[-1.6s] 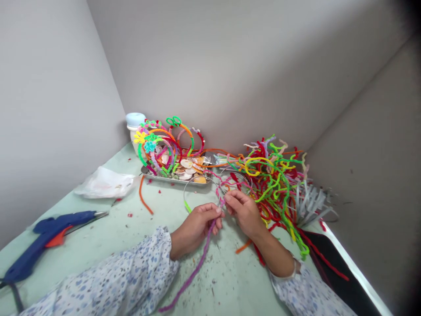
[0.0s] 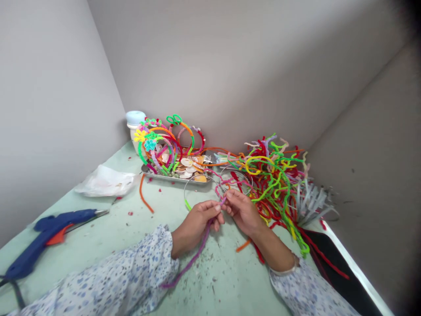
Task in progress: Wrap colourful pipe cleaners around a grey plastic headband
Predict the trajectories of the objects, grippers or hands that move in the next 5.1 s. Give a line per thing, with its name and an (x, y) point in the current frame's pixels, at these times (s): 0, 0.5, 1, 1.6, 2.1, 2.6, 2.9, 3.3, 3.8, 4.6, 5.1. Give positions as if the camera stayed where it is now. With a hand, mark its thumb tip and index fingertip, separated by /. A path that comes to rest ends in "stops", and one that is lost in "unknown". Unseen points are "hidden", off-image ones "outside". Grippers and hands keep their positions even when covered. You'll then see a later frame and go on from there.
purple pipe cleaner: (203, 245) (203, 244) (205, 244) (203, 236) (202, 238) (204, 236) (206, 233) (207, 231) (208, 230) stops
right hand: (227, 194)/(225, 197) (222, 199)/(223, 205) (225, 195)/(225, 201) (222, 200)/(224, 206) (220, 201)/(225, 209) (222, 199)/(225, 206) (224, 197)/(226, 206) (222, 200)/(225, 208) (222, 199)/(225, 208) (223, 197)/(225, 205) (225, 196)/(225, 203)

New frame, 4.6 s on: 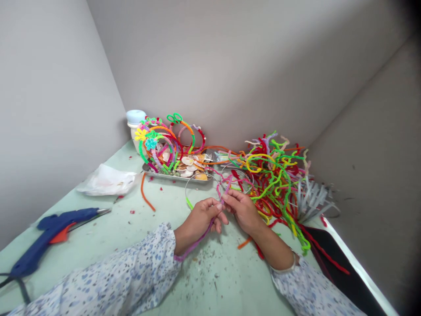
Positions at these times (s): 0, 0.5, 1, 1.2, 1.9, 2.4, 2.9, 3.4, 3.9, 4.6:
purple pipe cleaner: (210, 227) (212, 226) (213, 224) (213, 223) (216, 220) (217, 219) (217, 219) (218, 226) stops
left hand: (227, 205)/(223, 210) (227, 205)/(225, 210) (227, 207)/(224, 213) (226, 205)/(224, 211) (227, 207)/(225, 213) (227, 205)/(225, 212) (228, 207)/(225, 212) (232, 215)/(227, 217) (231, 213)/(227, 218) (232, 218)/(228, 221)
right hand: (224, 196)/(226, 203) (227, 194)/(226, 201) (224, 196)/(228, 203) (225, 194)/(228, 202) (225, 196)/(228, 204) (225, 196)/(228, 204) (226, 195)/(227, 201) (242, 182)/(238, 184) (243, 182)/(243, 186) (248, 180)/(243, 181)

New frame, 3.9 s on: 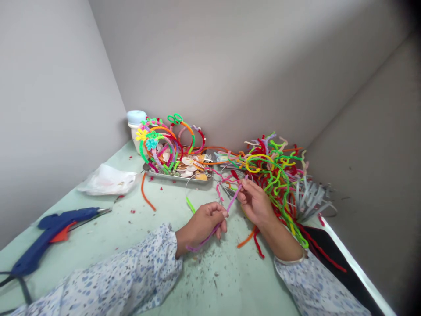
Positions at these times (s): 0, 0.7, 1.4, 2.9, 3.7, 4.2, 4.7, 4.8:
purple pipe cleaner: (218, 225) (220, 224) (220, 219) (225, 202) (229, 199) (232, 195) (235, 188) (236, 187)
right hand: (242, 181)/(242, 185) (247, 180)/(242, 180) (236, 185)/(230, 187) (225, 197)/(225, 202) (230, 190)/(229, 195) (233, 187)/(233, 193) (227, 194)/(225, 199) (228, 193)/(227, 198)

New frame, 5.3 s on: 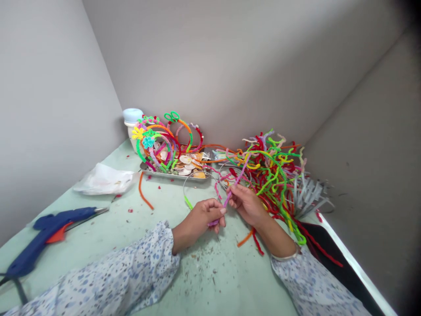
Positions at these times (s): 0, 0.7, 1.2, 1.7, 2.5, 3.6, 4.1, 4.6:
left hand: (228, 210)/(223, 214) (228, 208)/(224, 214) (227, 210)/(223, 214) (226, 207)/(223, 212) (231, 213)/(226, 215) (235, 219)/(231, 221) stops
right hand: (232, 185)/(228, 191) (235, 183)/(231, 186) (233, 183)/(228, 187) (225, 191)/(223, 198) (230, 184)/(227, 193) (235, 183)/(231, 188) stops

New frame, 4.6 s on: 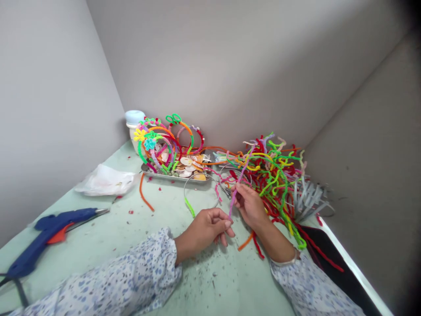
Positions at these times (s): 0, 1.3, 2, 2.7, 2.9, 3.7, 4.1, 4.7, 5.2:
purple pipe cleaner: (239, 178) (238, 177) (246, 186) (252, 192) (253, 192) (254, 191) (253, 192) (254, 185) (251, 185)
left hand: (234, 221)/(230, 224) (224, 214)/(229, 223) (227, 224)/(228, 229) (227, 226)/(227, 235) (229, 229)/(227, 236) (228, 225)/(225, 236) (228, 226)/(225, 236) (220, 214)/(221, 226) (220, 213)/(220, 226)
right hand: (237, 183)/(232, 189) (235, 180)/(232, 185) (247, 180)/(247, 180) (264, 171)/(262, 175) (266, 170)/(265, 173) (270, 169)/(267, 173) (272, 168)/(269, 171) (226, 210)/(223, 209) (223, 211)/(220, 209)

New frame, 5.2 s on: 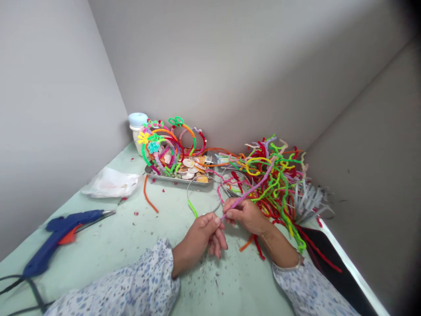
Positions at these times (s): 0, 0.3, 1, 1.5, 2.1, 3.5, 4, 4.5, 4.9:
purple pipe cleaner: (253, 189) (252, 186) (259, 188) (274, 201) (278, 207) (266, 226) (272, 232) (270, 239) (261, 243)
grey headband with green-wrapped end: (188, 190) (188, 190) (188, 187) (200, 187) (206, 184) (223, 194) stops
left hand: (223, 216)/(223, 228) (220, 214)/(223, 226) (189, 194)/(183, 188) (199, 196)/(197, 189) (211, 201)/(215, 196) (218, 208)/(220, 204) (219, 209)/(221, 206) (219, 207)/(220, 209) (218, 206)/(218, 207)
right hand: (225, 214)/(222, 212) (225, 211)/(223, 210) (221, 198)/(220, 198) (228, 194)/(226, 194) (236, 190)/(235, 189) (226, 207)/(223, 206) (225, 207)/(222, 206) (226, 210)/(221, 207) (227, 211)/(221, 204)

